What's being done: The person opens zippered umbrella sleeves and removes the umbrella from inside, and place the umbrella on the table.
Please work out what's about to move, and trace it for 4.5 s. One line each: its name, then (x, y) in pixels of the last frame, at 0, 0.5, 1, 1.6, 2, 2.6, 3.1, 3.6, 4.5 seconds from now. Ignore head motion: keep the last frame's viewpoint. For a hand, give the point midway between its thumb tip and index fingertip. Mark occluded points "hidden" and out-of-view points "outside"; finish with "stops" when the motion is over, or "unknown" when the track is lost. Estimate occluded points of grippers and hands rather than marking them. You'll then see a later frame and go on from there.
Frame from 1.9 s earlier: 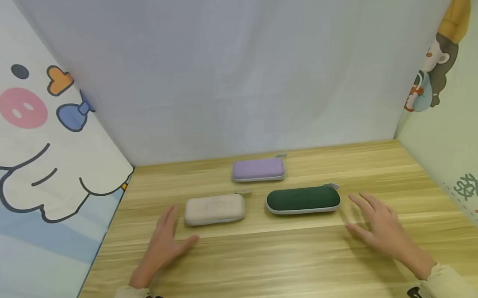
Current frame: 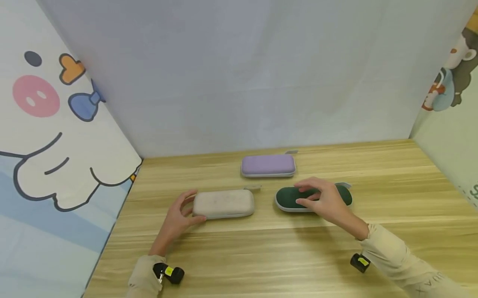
right hand: (289, 191) (274, 189) (258, 190) (249, 187) (246, 185) (246, 187) (246, 189) (250, 190) (256, 190)

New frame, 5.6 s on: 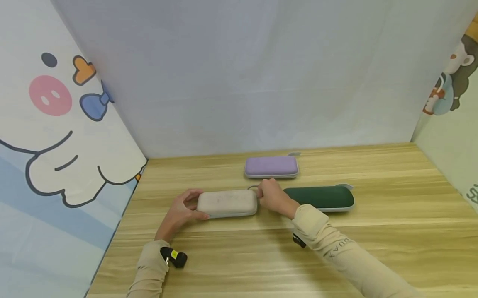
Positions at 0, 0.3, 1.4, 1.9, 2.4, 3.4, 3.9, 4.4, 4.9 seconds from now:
right hand: (263, 192) (263, 194) (264, 198) (264, 200) (265, 200) (261, 203) (257, 205) (254, 208) (251, 210)

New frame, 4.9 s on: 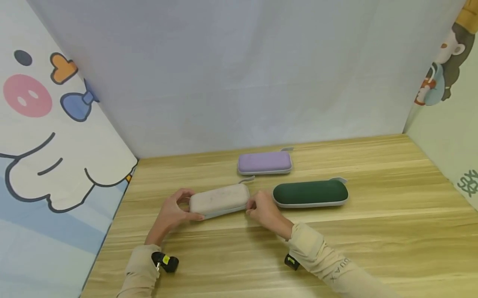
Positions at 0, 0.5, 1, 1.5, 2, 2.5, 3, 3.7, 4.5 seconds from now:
right hand: (245, 208) (243, 209) (239, 209) (238, 210) (238, 211) (235, 211) (232, 211) (228, 212) (224, 214)

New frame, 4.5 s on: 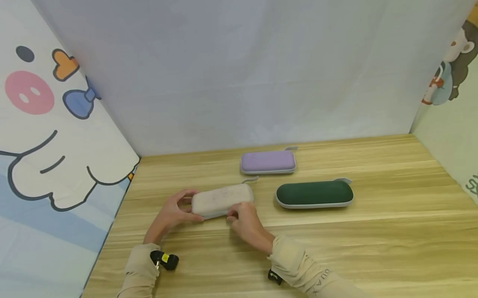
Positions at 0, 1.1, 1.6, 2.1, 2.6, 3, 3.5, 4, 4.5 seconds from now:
beige zippered umbrella case: (223, 201) (223, 201) (222, 201) (222, 201) (222, 199) (220, 198) (216, 196) (210, 195) (211, 195)
left hand: (201, 202) (201, 203) (201, 203) (200, 204) (201, 207) (202, 210) (202, 212) (201, 214) (206, 205)
right hand: (226, 214) (219, 215) (216, 217) (212, 218) (211, 219) (213, 220) (215, 220) (220, 217) (220, 217)

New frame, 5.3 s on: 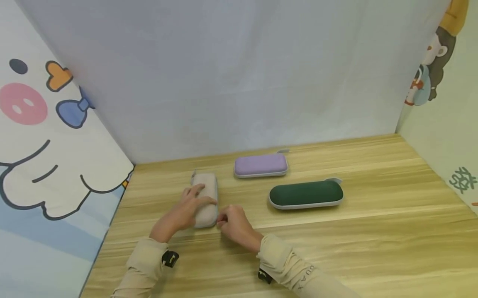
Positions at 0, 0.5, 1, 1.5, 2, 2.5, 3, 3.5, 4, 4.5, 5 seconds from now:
left hand: (201, 205) (203, 204) (205, 205) (206, 206) (208, 208) (210, 207) stops
right hand: (218, 219) (223, 217) (225, 216) (227, 214) (227, 213) (228, 213) (230, 212) stops

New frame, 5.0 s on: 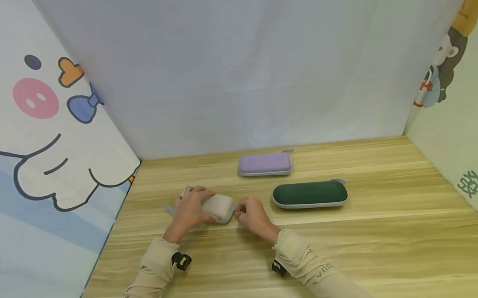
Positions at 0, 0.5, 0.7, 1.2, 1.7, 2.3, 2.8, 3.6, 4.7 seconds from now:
left hand: (215, 202) (217, 200) (218, 200) (219, 200) (219, 199) (219, 198) (212, 199) (190, 199) (189, 199)
right hand: (236, 210) (236, 211) (237, 211) (237, 212) (236, 212) (234, 213) (234, 214) (233, 214) (227, 216)

